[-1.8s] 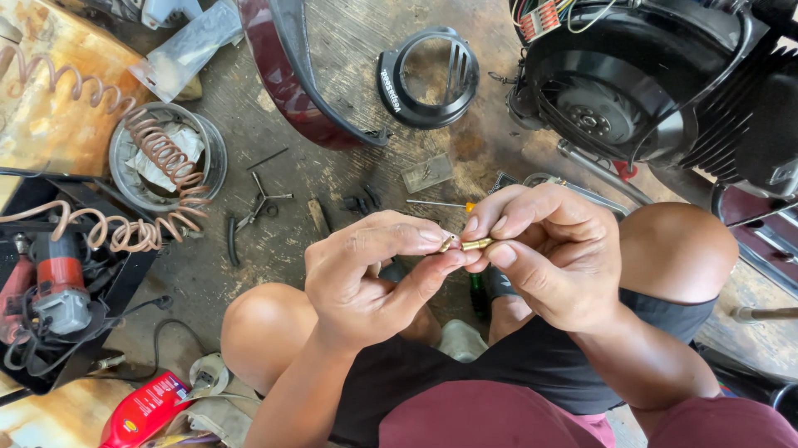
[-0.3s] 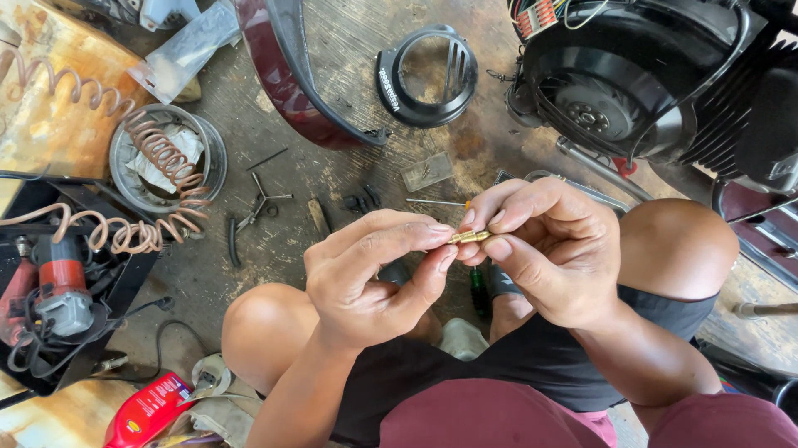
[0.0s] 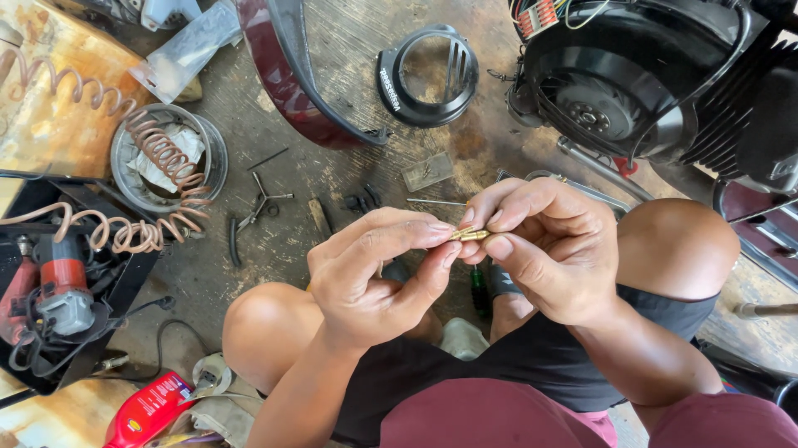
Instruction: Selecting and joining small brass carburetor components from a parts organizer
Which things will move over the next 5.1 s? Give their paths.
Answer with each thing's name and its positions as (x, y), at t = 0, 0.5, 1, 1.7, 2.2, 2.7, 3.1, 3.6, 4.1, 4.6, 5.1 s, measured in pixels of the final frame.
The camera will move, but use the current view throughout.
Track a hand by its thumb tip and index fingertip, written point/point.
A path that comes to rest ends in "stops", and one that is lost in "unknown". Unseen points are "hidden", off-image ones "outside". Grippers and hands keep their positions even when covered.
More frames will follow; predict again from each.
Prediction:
small brass jet: (460, 231) (461, 226) (458, 210) (415, 172) (383, 169) (378, 168) (370, 178) (397, 215) (410, 217) stops
long shiny brass jet tube: (474, 235) (472, 229) (464, 215) (424, 180) (393, 175) (387, 174) (386, 183) (417, 224) (428, 226) stops
tarnished brass jet tube: hidden hidden hidden hidden hidden hidden (415, 109) (465, 204) (460, 220) stops
left hand: (448, 245)/(435, 231) (449, 242)/(439, 223) (447, 228)/(437, 209) (406, 192)/(395, 173) (376, 190)/(361, 168) (371, 189)/(358, 169) (363, 205)/(347, 186) (391, 242)/(373, 217) (404, 243)/(386, 219) stops
right hand: (493, 249)/(499, 226) (491, 242)/(497, 220) (482, 225)/(486, 208) (437, 141)/(433, 132) (433, 169)/(433, 166) (435, 179)/(431, 174) (421, 130)/(418, 100) (481, 208)/(473, 181) (485, 220)/(477, 202) (483, 225)/(481, 203) (481, 225)/(479, 203)

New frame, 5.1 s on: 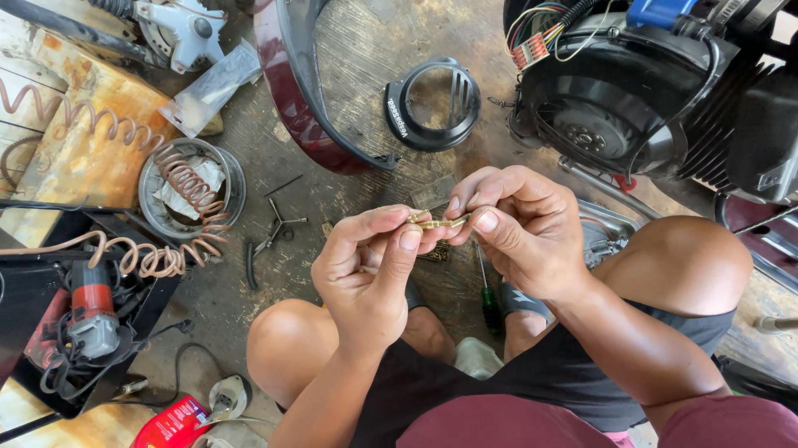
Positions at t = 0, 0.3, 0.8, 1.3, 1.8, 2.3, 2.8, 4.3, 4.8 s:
small brass jet: (418, 215) (420, 216) (431, 226) (444, 230) (456, 238) stops
long shiny brass jet tube: (434, 224) (437, 223) (445, 230) (456, 239) (466, 246) (463, 247) hidden hidden hidden
tarnished brass jet tube: (460, 220) (466, 215) (472, 214) (461, 222) (471, 236) (467, 236) (464, 245) stops
left hand: (414, 240)/(398, 218) (417, 240)/(400, 218) (430, 249)/(409, 232) (436, 254)/(424, 233) (446, 255)/(437, 231) (448, 251)/(442, 232) (452, 249)/(444, 236) (455, 247)/(449, 233) (458, 248)/(452, 236)
right hand: (480, 221)/(478, 201) (469, 227)/(475, 203) (466, 237)/(494, 193) (473, 240)/(471, 210) (490, 243)/(474, 231) (481, 248)/(463, 228) (466, 259)/(469, 240) (468, 255)/(472, 247) (470, 256)/(474, 251)

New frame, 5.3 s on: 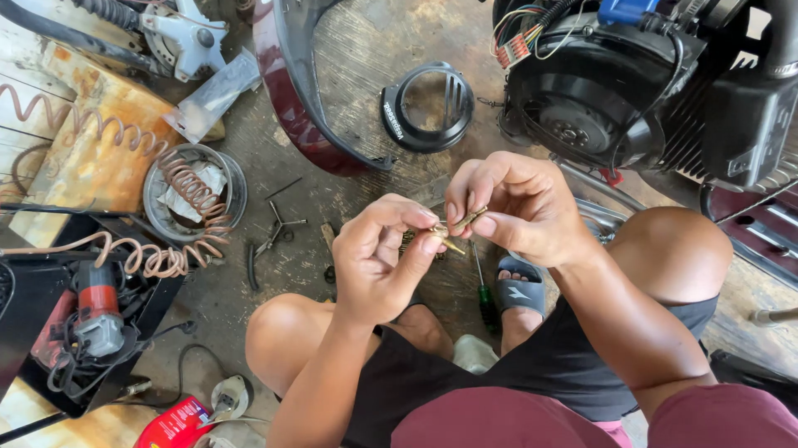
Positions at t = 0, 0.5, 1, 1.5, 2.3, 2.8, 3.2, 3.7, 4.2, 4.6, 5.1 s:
small brass jet: (439, 228) (445, 224) (447, 224) (459, 226) (465, 233) (461, 233) (458, 234) (454, 235) (444, 227) (452, 234) (454, 233)
tarnished brass jet tube: (470, 218) (468, 222) (465, 224) (469, 232) (470, 236) (470, 233) (471, 231) (471, 228) (475, 220) (476, 228) (473, 232)
left hand: (436, 236)/(429, 222) (440, 236)/(428, 229) (444, 234)/(433, 233) (452, 235)/(446, 235) (450, 243)/(446, 234) (445, 243)/(445, 228) (446, 243)/(457, 226) (442, 243)/(434, 230) (436, 239)/(425, 226) (440, 247)/(429, 235) (442, 247)/(433, 232)
right hand: (475, 224)/(478, 207) (474, 228)/(469, 205) (471, 230)/(464, 205) (476, 236)/(469, 211) (478, 244)/(477, 215) (464, 245)/(463, 232) (469, 238)/(463, 229) (486, 240)/(484, 214) (477, 233)/(480, 194) (482, 241)/(481, 211) (481, 242)/(480, 216)

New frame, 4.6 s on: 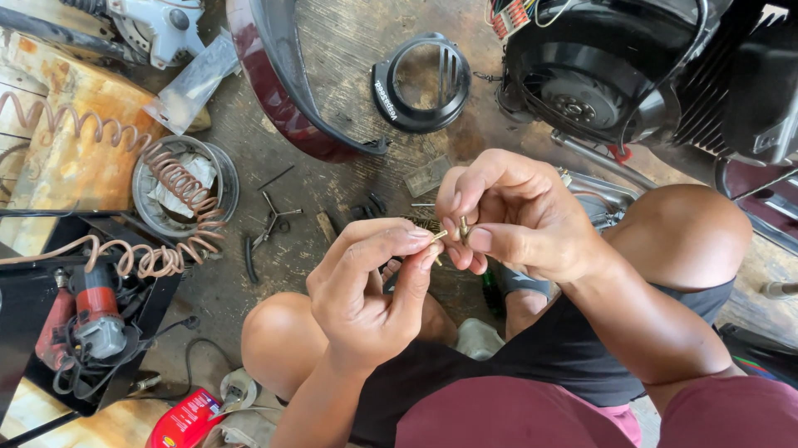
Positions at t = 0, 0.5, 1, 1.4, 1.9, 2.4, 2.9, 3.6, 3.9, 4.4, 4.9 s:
small brass jet: (439, 235) (441, 234) (444, 233) (445, 232) (447, 232) (447, 236) (445, 234) (455, 238) (457, 239) (460, 241) (463, 243)
left hand: (428, 249)/(413, 239) (430, 249)/(418, 235) (430, 249)/(421, 234) (433, 247)/(425, 235) (431, 249)/(426, 236) (434, 247)/(429, 237) (437, 244)/(432, 229) (438, 247)/(436, 243) (442, 251)/(442, 243) (443, 249)/(444, 247) (446, 250)/(447, 249)
right hand: (472, 243)/(469, 211) (470, 245)/(468, 216) (468, 248)/(465, 220) (466, 247)/(460, 220) (466, 246)/(460, 220) (464, 251)/(454, 230) (467, 250)/(459, 237) (471, 251)/(469, 218) (471, 255)/(464, 245) (469, 253)/(470, 251) (469, 258)/(470, 232)

